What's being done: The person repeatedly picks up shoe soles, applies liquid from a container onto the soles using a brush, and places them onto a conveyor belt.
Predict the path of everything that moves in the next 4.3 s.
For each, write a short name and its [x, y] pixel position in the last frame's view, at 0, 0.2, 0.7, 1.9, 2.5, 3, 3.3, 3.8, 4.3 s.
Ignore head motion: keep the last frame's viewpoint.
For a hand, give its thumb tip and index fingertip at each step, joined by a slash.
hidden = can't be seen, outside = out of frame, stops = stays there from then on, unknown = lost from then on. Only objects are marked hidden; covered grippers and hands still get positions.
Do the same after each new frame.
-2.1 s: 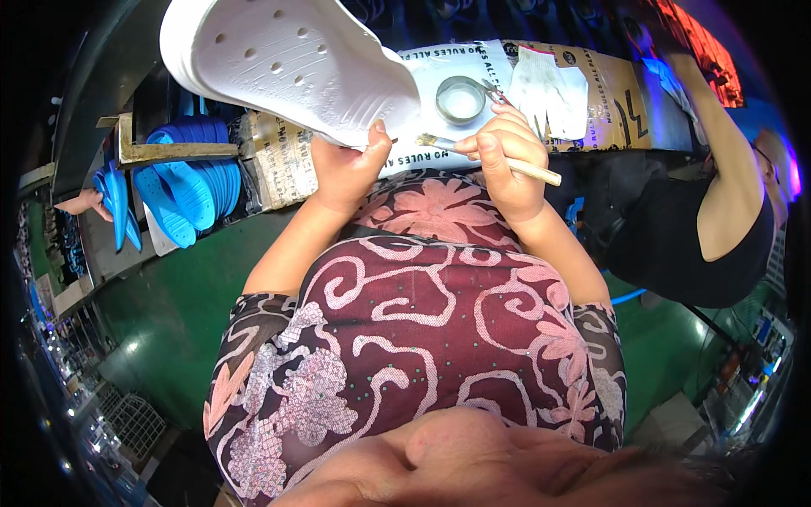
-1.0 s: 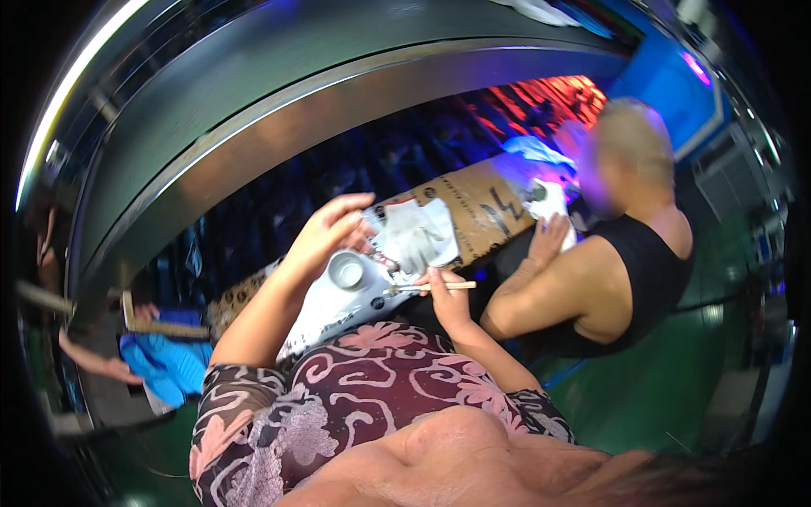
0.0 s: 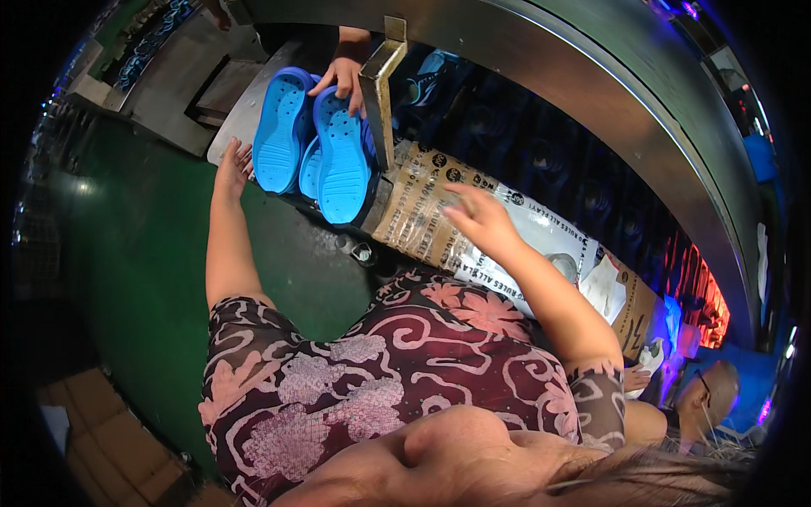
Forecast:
wooden-handled brush: [466, 205] [390, 181] [379, 173] [485, 213] [540, 261] [579, 298] [576, 298] [562, 278] [555, 280]
stack of blue soles: [314, 148] [313, 146] [319, 154] [440, 183] [452, 189] stops
blue shoe sole: [281, 132] [280, 134] [288, 154] [418, 166] [400, 170] [396, 165] [413, 154] [363, 173] [417, 170]
left hand: [231, 139]/[239, 142] [253, 123]/[269, 129] [290, 146]/[306, 150] [367, 152]/[382, 151] [363, 238]/[367, 241] [420, 242]/[418, 226] [401, 234]/[402, 201] [406, 257]/[407, 217] [442, 254]/[440, 219]
right hand: [446, 213]/[448, 188] [374, 196]/[394, 167] [350, 180]/[379, 170] [466, 222]/[491, 198] [525, 242]/[521, 226] [603, 302]/[580, 291] [587, 294]/[574, 289] [562, 269]/[556, 270] [551, 269]/[549, 273]

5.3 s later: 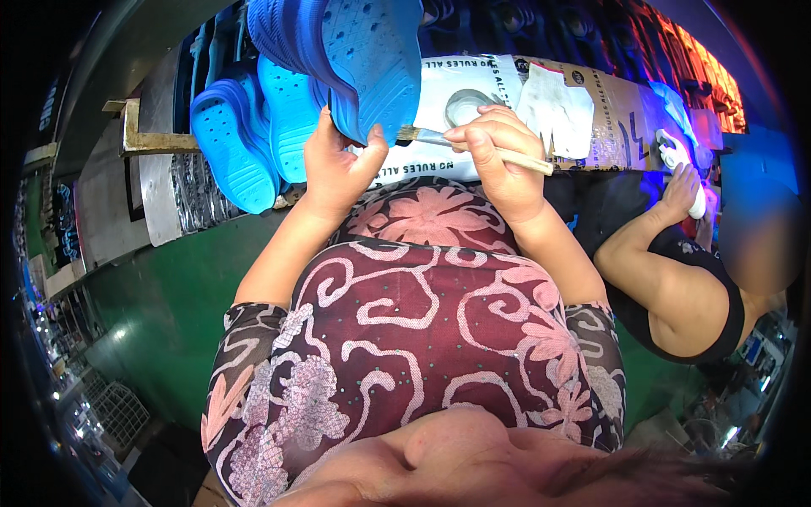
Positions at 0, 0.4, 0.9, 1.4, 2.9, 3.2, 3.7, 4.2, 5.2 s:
wooden-handled brush: [479, 148] [483, 149] [466, 153] [470, 151] [514, 164] [496, 148] [493, 150] [455, 159] [447, 167]
blue shoe sole: [355, 61] [344, 64] [347, 71] [354, 79] hidden hidden hidden hidden hidden
blue shoe sole: [233, 146] [233, 146] [233, 146] [233, 146] [233, 146] [221, 158] [194, 159] [281, 91] [296, 92]
left hand: [378, 130]/[355, 95] [372, 132]/[349, 97] [371, 137]/[351, 107] [369, 140]/[359, 113] [287, 81]/[290, 75] [223, 198]/[203, 197] [203, 204]/[205, 192] [325, 149]/[307, 128] [347, 152]/[324, 123]
right hand: [471, 131]/[458, 137] [474, 126]/[463, 139] [447, 136]/[451, 144] [459, 129]/[451, 144] [520, 145]/[501, 155] [503, 128]/[486, 141] [499, 129]/[484, 141] [443, 136]/[436, 149] [431, 147]/[429, 159]

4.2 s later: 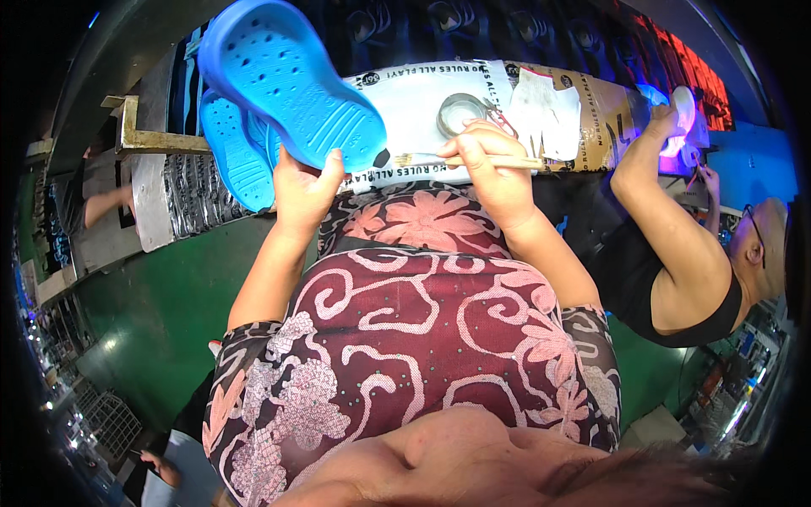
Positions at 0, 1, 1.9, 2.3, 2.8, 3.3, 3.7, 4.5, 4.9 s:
wooden-handled brush: [470, 161] [462, 168] [461, 164] [523, 172] [538, 180] [515, 167] [493, 157] [487, 125] [481, 122]
blue shoe sole: [294, 89] [312, 91] [303, 91] [285, 42] hidden hidden hidden hidden hidden
blue shoe sole: [238, 150] [238, 150] [238, 150] [238, 150] [238, 150] [238, 150] [238, 150] [276, 124] [305, 149]
left hand: [336, 148]/[316, 126] [360, 152]/[336, 122] [358, 149]/[332, 120] [354, 127]/[329, 90] unknown
right hand: [460, 139]/[450, 150] [447, 149]/[443, 160] [448, 146]/[449, 156] [507, 147]/[500, 157] [542, 161]/[527, 170] [516, 149]/[500, 156] [493, 140]/[478, 150] [480, 112]/[478, 117] [472, 110]/[471, 115]

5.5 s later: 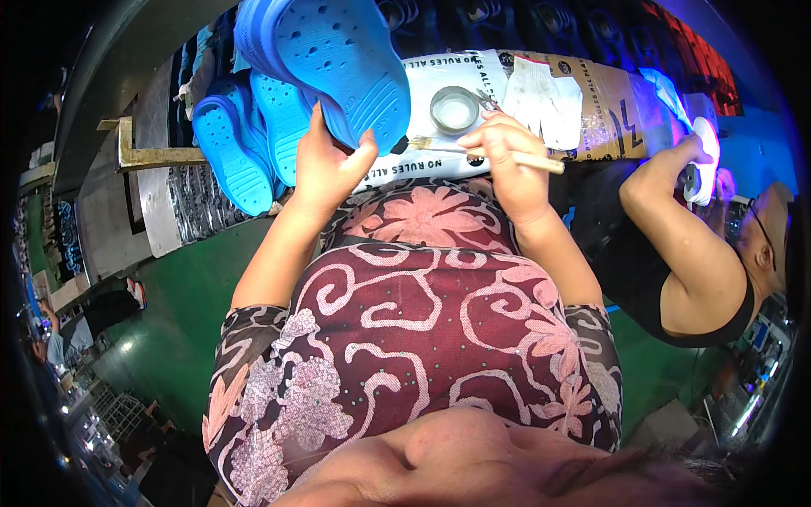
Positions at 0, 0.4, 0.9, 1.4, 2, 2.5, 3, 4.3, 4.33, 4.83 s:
wooden-handled brush: [487, 152] [473, 155] [472, 158] [467, 161] [483, 158] [534, 157] [533, 153] [467, 145] [464, 144] [466, 134]
blue shoe sole: [336, 70] [339, 72] [324, 72] [306, 88] [326, 96] outside hidden hidden hidden hidden
blue shoe sole: [233, 152] [233, 152] [233, 152] [233, 152] [233, 152] [233, 152] [233, 152] [323, 69] [325, 71] [340, 69]
left hand: [369, 132]/[343, 99] [371, 138]/[346, 105] [370, 139]/[345, 106] [372, 140]/[358, 116] [371, 131]/[371, 100] outside [358, 81]/[356, 52] [357, 143]/[334, 115] [360, 144]/[336, 115] [364, 148]/[330, 111]
right hand: [487, 131]/[470, 144] [458, 135]/[455, 149] [450, 140]/[455, 149] [450, 141]/[449, 152] [462, 143]/[466, 149] [538, 135]/[519, 146] [535, 133]/[517, 143] [447, 125]/[445, 139] [445, 125]/[444, 139] [442, 113]/[444, 130]

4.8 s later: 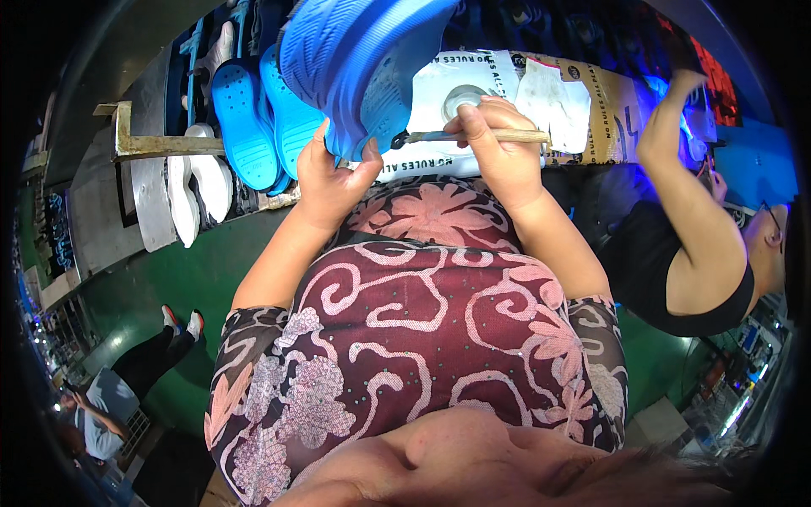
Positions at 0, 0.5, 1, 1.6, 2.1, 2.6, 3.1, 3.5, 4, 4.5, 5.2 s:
wooden-handled brush: [478, 136] [479, 143] [473, 155] [495, 171] [551, 176] [540, 152] [562, 171] [545, 164] [491, 140] [518, 149] [473, 149]
blue shoe sole: [361, 63] [364, 71] [370, 77] [410, 106] [438, 125] [434, 111] [619, 49] hidden hidden hidden hidden
blue shoe sole: [294, 120] [294, 120] [294, 120] [294, 120] [294, 120] [294, 120] [294, 120] [294, 120] [294, 120] [244, 117] [331, 60]
left hand: [371, 143]/[339, 104] [375, 146]/[348, 109] [378, 145]/[350, 111] [383, 147]/[381, 118] [376, 149]/[369, 121] [389, 137]/[376, 108] [516, 90]/[534, 39] unknown
right hand: [456, 113]/[456, 130] [452, 125]/[459, 136] [447, 141]/[455, 146] [457, 148]/[461, 161] [468, 132]/[470, 150] [490, 116]/[485, 133] [554, 146]/[535, 154] [555, 145]/[534, 153] [491, 121]/[475, 133] [523, 128]/[507, 141] [463, 124]/[451, 143]

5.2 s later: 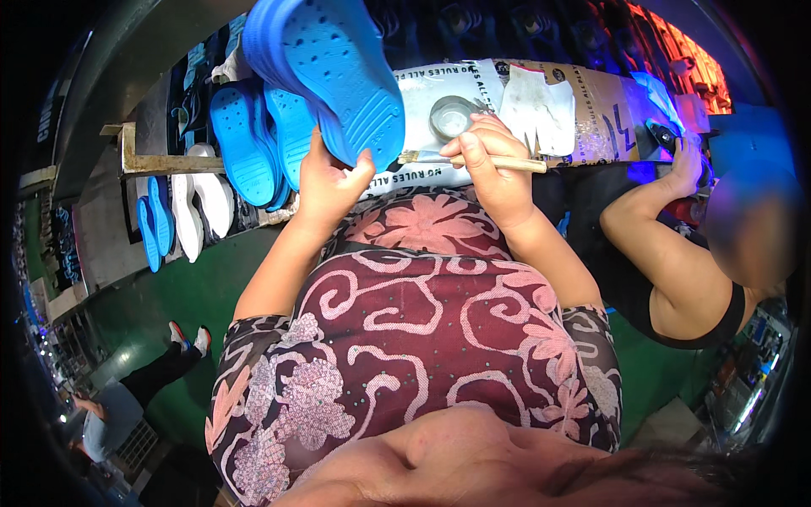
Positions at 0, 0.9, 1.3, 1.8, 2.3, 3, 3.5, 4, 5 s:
wooden-handled brush: [473, 160] [469, 165] [464, 171] [459, 170] [535, 173] [522, 164] [502, 141] [471, 123] [479, 139]
blue shoe sole: [336, 79] [341, 86] [324, 96] [324, 126] [423, 16] hidden hidden hidden hidden
blue shoe sole: [243, 144] [243, 144] [243, 144] [243, 144] [243, 144] [243, 144] [235, 147] [249, 146] [295, 86]
left hand: [368, 150]/[342, 113] [372, 157]/[346, 117] [377, 157]/[363, 132] [376, 154]/[373, 117] [369, 148]/[358, 79] [436, 6]/outside [239, 185]/[223, 177] [277, 194]/[277, 175] [340, 151]/[325, 130]
right hand: [462, 135]/[451, 154] [447, 149]/[451, 159] [442, 156]/[447, 166] [444, 151]/[441, 164] [531, 146]/[509, 163] [529, 146]/[507, 154] [502, 122]/[484, 133] [456, 114]/[459, 119] [482, 115]/[463, 129]

